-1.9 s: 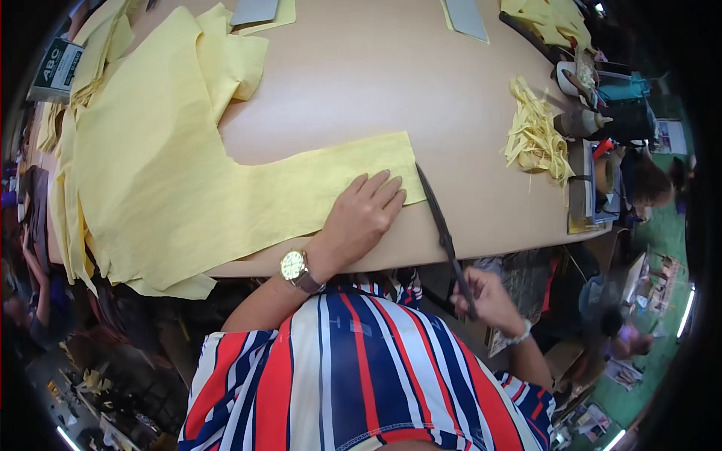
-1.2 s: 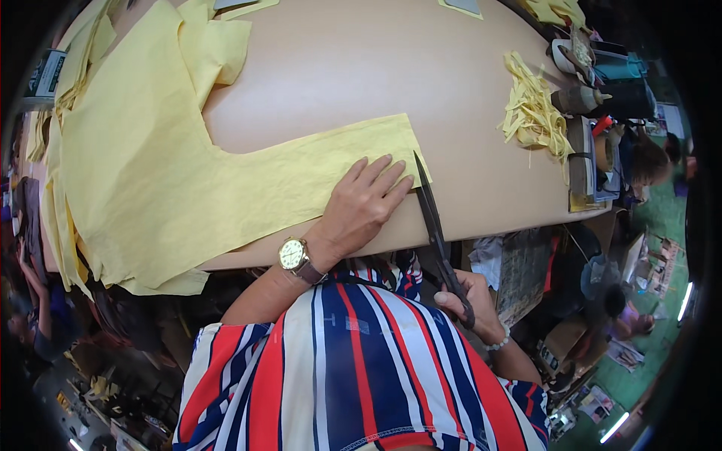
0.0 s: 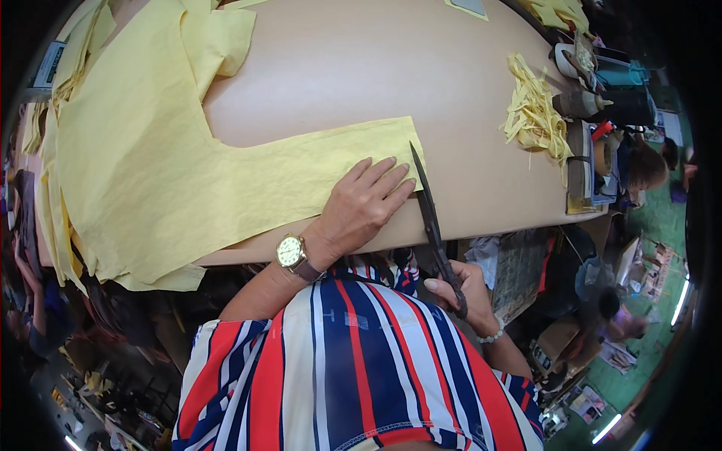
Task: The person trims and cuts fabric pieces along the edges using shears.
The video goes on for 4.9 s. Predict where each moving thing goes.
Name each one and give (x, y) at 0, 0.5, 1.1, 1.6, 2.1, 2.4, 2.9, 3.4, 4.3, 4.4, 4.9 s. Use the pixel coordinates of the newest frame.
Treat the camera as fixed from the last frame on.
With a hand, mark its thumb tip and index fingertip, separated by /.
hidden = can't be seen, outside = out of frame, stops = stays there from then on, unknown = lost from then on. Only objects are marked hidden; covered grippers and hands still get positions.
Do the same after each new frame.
large black shears: (433, 231) (433, 230) (436, 230) (431, 221) (425, 220) (421, 218) (421, 213) (420, 213) (467, 113) (461, 93) (450, 85)
large U-shaped yellow fabric piece: (160, 158) (160, 158) (152, 158) (136, 164) (139, 168) (139, 166) (138, 168) (140, 167) (133, 170) (132, 171) (129, 151)
small yellow fabric strip: hidden hidden hidden hidden hidden hidden hidden hidden (386, 148) (386, 148) (442, 92)
left hand: (394, 200)/(410, 180) (395, 202)/(410, 184) (379, 151)/(378, 135) (384, 151)/(399, 139) (370, 157)/(388, 145) (368, 157)/(388, 143) (375, 166)/(394, 151) (371, 162)/(393, 149) (316, 153)/(333, 152) (316, 141)/(331, 139) (309, 163)/(327, 160)
right hand: (425, 284)/(439, 290) (423, 283)/(438, 286) (428, 290)/(445, 293) (425, 291)/(442, 287) (418, 285)/(437, 283) (414, 283)/(431, 282) (411, 276)/(428, 275) (408, 278)/(426, 274) (455, 161)/(470, 160) (440, 146)/(450, 133) (447, 107)/(439, 93)

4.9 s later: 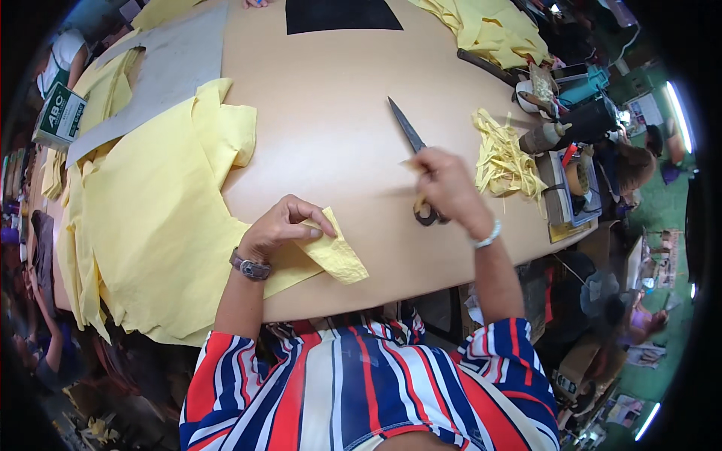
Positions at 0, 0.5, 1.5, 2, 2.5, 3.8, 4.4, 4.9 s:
large black shears: (422, 156) (422, 156) (422, 156) (422, 156) (422, 156) (422, 156) (432, 240) (414, 301)
large U-shaped yellow fabric piece: (169, 220) (165, 219) (146, 225) (249, 179) (260, 174) (215, 153) (211, 188) (211, 188)
left hand: (316, 235)/(330, 232) (322, 220)/(344, 207) (179, 188)/(141, 175) (208, 203)/(155, 198) (170, 217)/(162, 200) (306, 235)/(293, 206) (333, 294)/(340, 273) (342, 293)/(347, 275)
right hand: (423, 175)/(415, 165) (466, 151)/(464, 142) (189, 151)/(194, 140) (336, 167)/(320, 141) (321, 166)/(313, 137) (407, 183)/(411, 166) (456, 285)/(463, 276) (441, 347)/(461, 334)

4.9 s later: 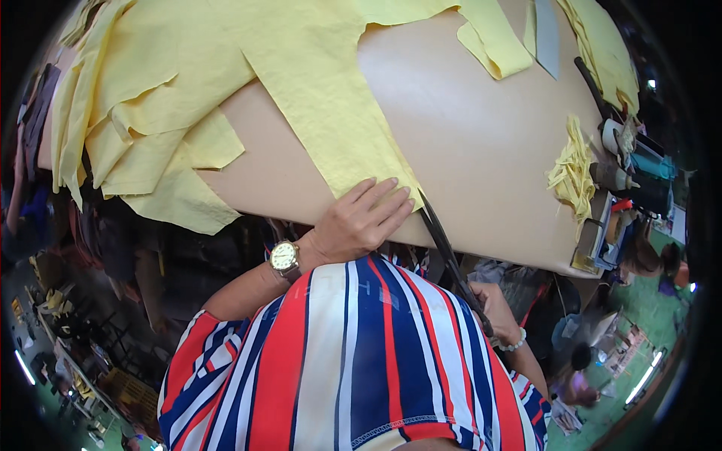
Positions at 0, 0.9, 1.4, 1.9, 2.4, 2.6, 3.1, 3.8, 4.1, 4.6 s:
large black shears: (448, 257) (443, 250) (435, 232) (434, 234) (432, 229) (433, 229) (431, 227) (425, 216) (422, 211) (421, 227)
large U-shaped yellow fabric piece: (305, 25) (305, 25) (305, 25) (305, 25) (305, 25) (305, 25) (305, 25) (305, 25) (304, 49) (341, 68)
left hand: (391, 220)/(406, 202) (392, 223)/(408, 205) (392, 226)/(408, 207) (394, 228)/(412, 211) (394, 225)/(411, 213) (393, 227)/(409, 215) (395, 234)/(411, 219) (394, 229)/(407, 217) (396, 235)/(409, 224) (377, 222)/(390, 213)
right hand: (454, 314)/(474, 309) (447, 302)/(470, 304) (436, 286)/(458, 288) (435, 283)/(453, 288) (433, 277)/(453, 282) (434, 278)/(453, 283) (434, 272)/(444, 277) (429, 268)/(442, 270) (425, 262)/(439, 266) (427, 278)/(440, 284)

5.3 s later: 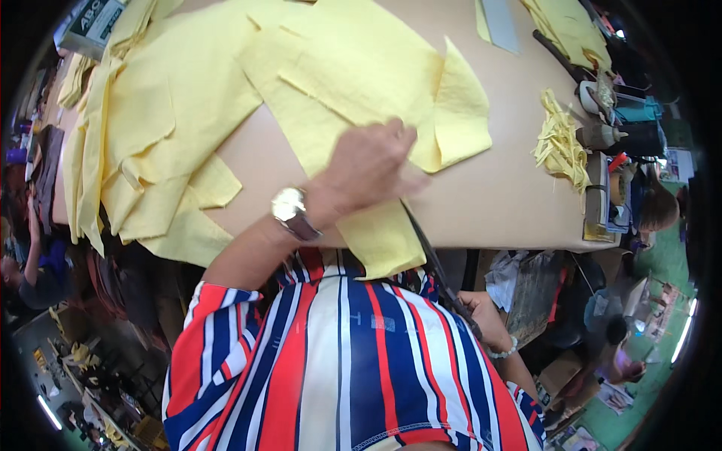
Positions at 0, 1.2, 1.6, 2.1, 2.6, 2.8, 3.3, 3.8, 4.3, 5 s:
large black shears: (437, 268) (417, 262) (432, 255) (434, 284) (434, 284) (433, 278) (432, 273) (433, 277) (434, 280) (432, 271)
large U-shaped yellow fabric piece: (338, 90) (351, 61) (379, 74) (391, 102) (387, 112) stops
left hand: (413, 169)/(406, 135) (538, 110)/(534, 107) (468, 127)/(494, 90) (397, 257)/(411, 223) (399, 257)/(411, 245) (400, 260)/(412, 249) (399, 263)/(412, 251) (398, 265)/(410, 252) (401, 264)/(413, 252) (404, 270)/(415, 259)
right hand: (442, 316)/(454, 319) (431, 307)/(444, 312) (440, 305)/(447, 309) (438, 332)/(443, 335) (435, 331)/(439, 331) (433, 325)/(437, 327) (432, 323)/(435, 323) (433, 323)/(437, 325) (435, 325)/(444, 330) (430, 316)/(435, 320)

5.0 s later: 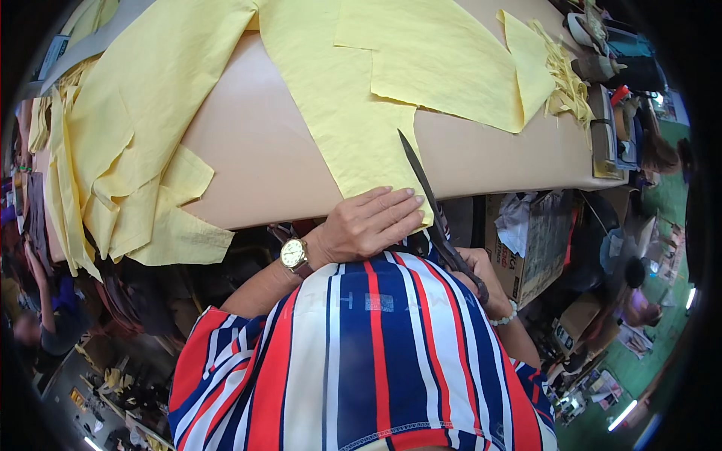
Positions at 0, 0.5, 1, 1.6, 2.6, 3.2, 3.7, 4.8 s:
large black shears: (438, 223) (439, 224) (439, 231) (438, 231) (444, 225) (451, 204) (447, 207) (459, 219)
large U-shaped yellow fabric piece: (355, 65) (355, 65) (355, 65) (355, 65) (364, 57) (281, 137) (295, 123) (261, 115)
left hand: (406, 227)/(417, 213) (409, 232)/(421, 217) (418, 231)/(428, 217) (416, 233)/(428, 220) outside (189, 172)/(176, 155) (314, 74)/(327, 59) (396, 219)/(394, 188)
right hand: (443, 274)/(448, 277) (441, 275)/(445, 281) (434, 280)/(434, 281) (432, 276)/(434, 282) (444, 272)/(441, 275) (474, 249)/(483, 256) (466, 252)/(473, 259) (495, 266)/(496, 269)

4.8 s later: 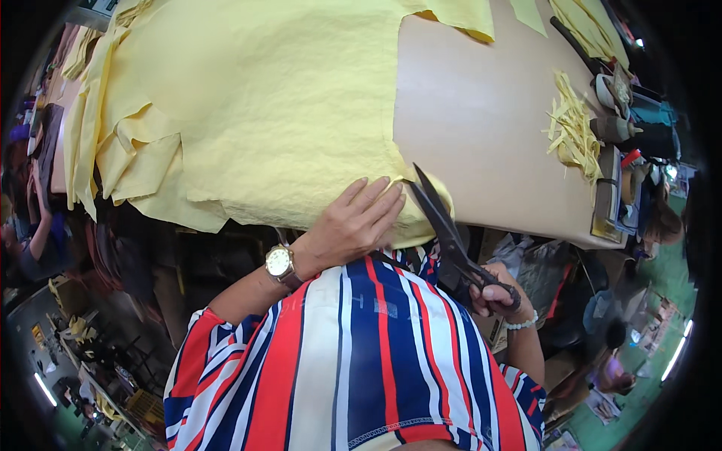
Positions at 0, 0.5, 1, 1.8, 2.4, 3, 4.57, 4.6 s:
large black shears: (453, 242) (463, 246) (462, 252) (464, 244) (463, 244) (461, 247) (450, 263) (449, 264)
large U-shaped yellow fabric piece: (293, 101) (289, 108) (292, 109) (306, 122) (308, 124) (310, 124) (316, 123) (317, 122)
left hand: (393, 229)/(398, 200) (389, 219)/(395, 207) (404, 219)/(399, 213) (422, 245)/(421, 234) (424, 247)/(422, 236) stops
right hand: (480, 293)/(479, 298) (489, 295)/(490, 295) (486, 305)/(490, 299) (495, 291)/(494, 289) (492, 290)/(490, 287) (482, 293)/(488, 289) (458, 308)/(467, 308) (458, 308)/(467, 308)

